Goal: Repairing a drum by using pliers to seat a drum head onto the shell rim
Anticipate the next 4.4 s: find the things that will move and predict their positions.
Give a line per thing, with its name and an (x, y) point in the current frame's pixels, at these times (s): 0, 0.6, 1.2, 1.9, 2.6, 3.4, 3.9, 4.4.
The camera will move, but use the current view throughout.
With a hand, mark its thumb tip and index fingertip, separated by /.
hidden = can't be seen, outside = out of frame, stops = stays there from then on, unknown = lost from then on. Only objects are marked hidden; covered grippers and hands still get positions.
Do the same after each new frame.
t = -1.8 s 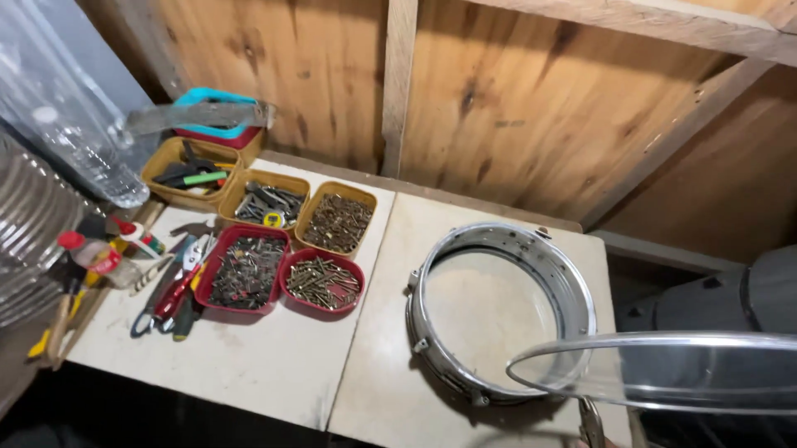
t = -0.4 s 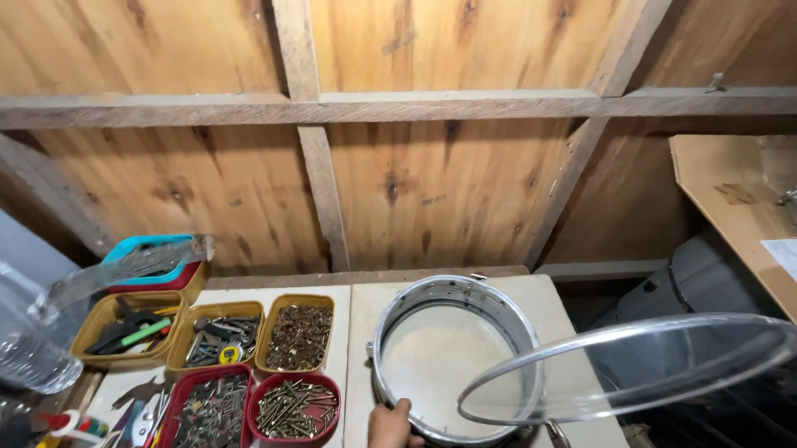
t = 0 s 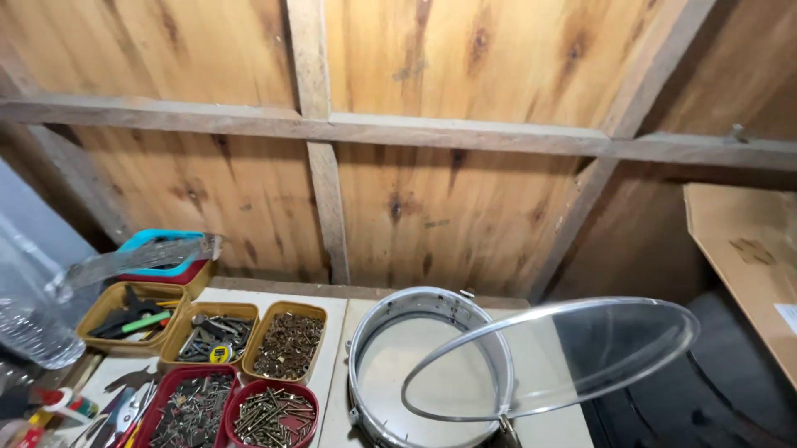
clear drum head with metal rim: hidden (513, 299) (456, 303) (481, 358) (482, 356) (498, 364) (512, 374) (517, 387)
steel locking pliers: hidden (494, 394) (464, 397) outside outside outside outside outside

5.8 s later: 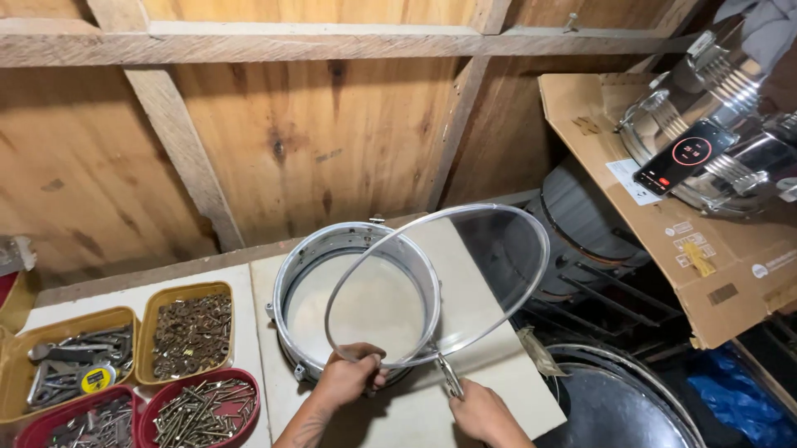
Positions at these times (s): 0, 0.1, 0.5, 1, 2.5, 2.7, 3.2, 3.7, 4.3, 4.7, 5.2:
clear drum head with metal rim: (438, 285) (438, 287) (439, 287) (434, 283) (453, 297) (457, 302) (434, 278) (445, 288) (419, 280) (413, 277) (413, 275)
steel locking pliers: (451, 378) (451, 381) (456, 386) (456, 384) (456, 386) (456, 387) (454, 384) (482, 406) (494, 414) stops
right hand: (455, 399)/(458, 402) (458, 406)/(462, 403) (483, 420)/(474, 410) (488, 417)/(476, 408) (483, 428)/(477, 413) (478, 427)/(473, 416) (460, 427)/(472, 415) (475, 434)/(480, 437) (528, 425)/(524, 430) outside outside

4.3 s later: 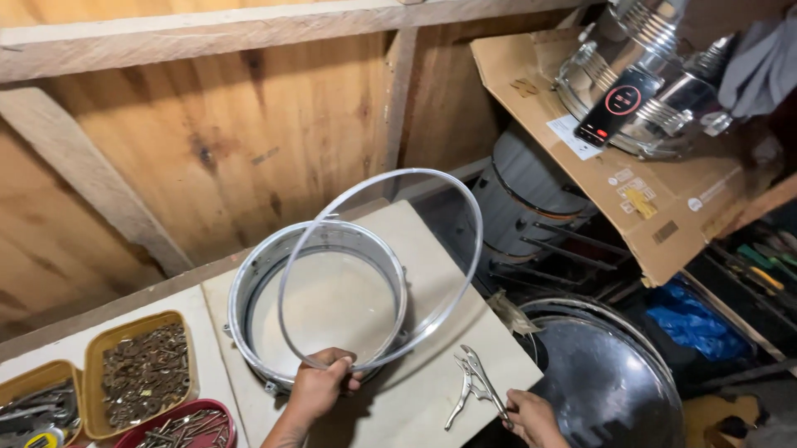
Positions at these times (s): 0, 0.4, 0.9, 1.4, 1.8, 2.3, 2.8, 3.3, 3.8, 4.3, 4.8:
steel locking pliers: (476, 385) (475, 386) (475, 385) (474, 384) (473, 384) (474, 385) (474, 385) (478, 386) (483, 365) (441, 386) (434, 377)
right hand: (509, 389)/(506, 394) (523, 422)/(517, 421) (519, 421)/(504, 434) (503, 420)/(502, 425) (503, 420)/(500, 425) (512, 415)/(497, 428) (487, 403)/(496, 392) (492, 404)/(487, 404) (490, 394)/(476, 385) (445, 421)/(442, 413) (442, 411)/(434, 407)

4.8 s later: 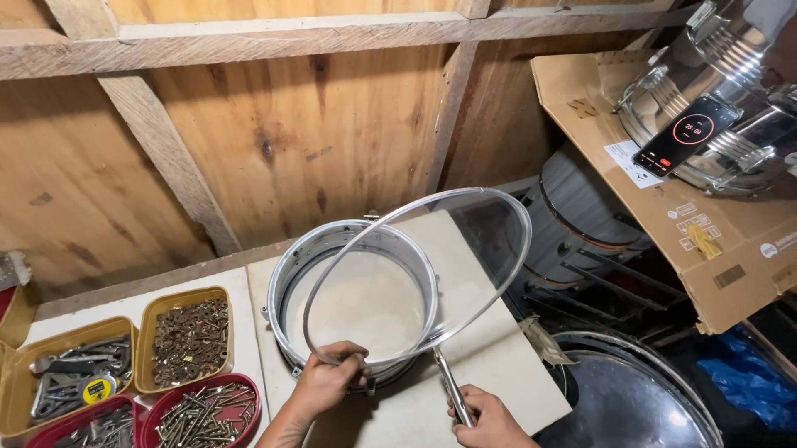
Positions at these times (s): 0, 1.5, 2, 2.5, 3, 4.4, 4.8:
clear drum head with metal rim: (417, 277) (454, 300) (449, 292) (431, 274) stops
left hand: (361, 356)/(369, 358) (378, 357)/(387, 362) (378, 359)/(387, 358) (382, 354)/(387, 353) stops
right hand: (458, 426)/(450, 420) (462, 409)/(459, 408) (464, 409)/(460, 413) (449, 410)/(439, 409) (443, 412)/(443, 417) (445, 401)/(452, 413) (446, 403)/(452, 412)

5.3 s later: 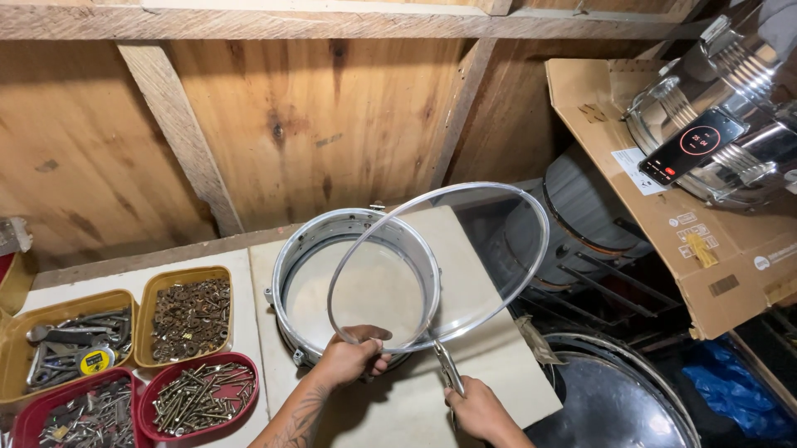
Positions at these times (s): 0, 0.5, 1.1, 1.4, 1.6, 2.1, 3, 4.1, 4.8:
right hand: (448, 389)/(455, 400) (447, 388)/(454, 399) (443, 384)/(450, 396) (443, 386)/(450, 397) (444, 386)/(451, 396) (448, 384)/(457, 396) (451, 382)/(460, 393) (452, 381)/(460, 392) (457, 377)/(466, 387)

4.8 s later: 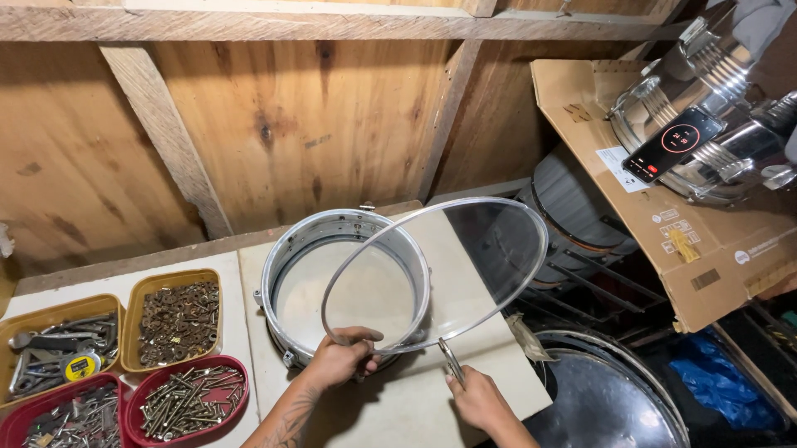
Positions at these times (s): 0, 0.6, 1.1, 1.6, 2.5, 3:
right hand: (449, 377)/(458, 387) (449, 376)/(455, 384) (453, 376)/(462, 387) (453, 375)/(459, 382) (458, 373)/(465, 383) (435, 378)/(437, 385)

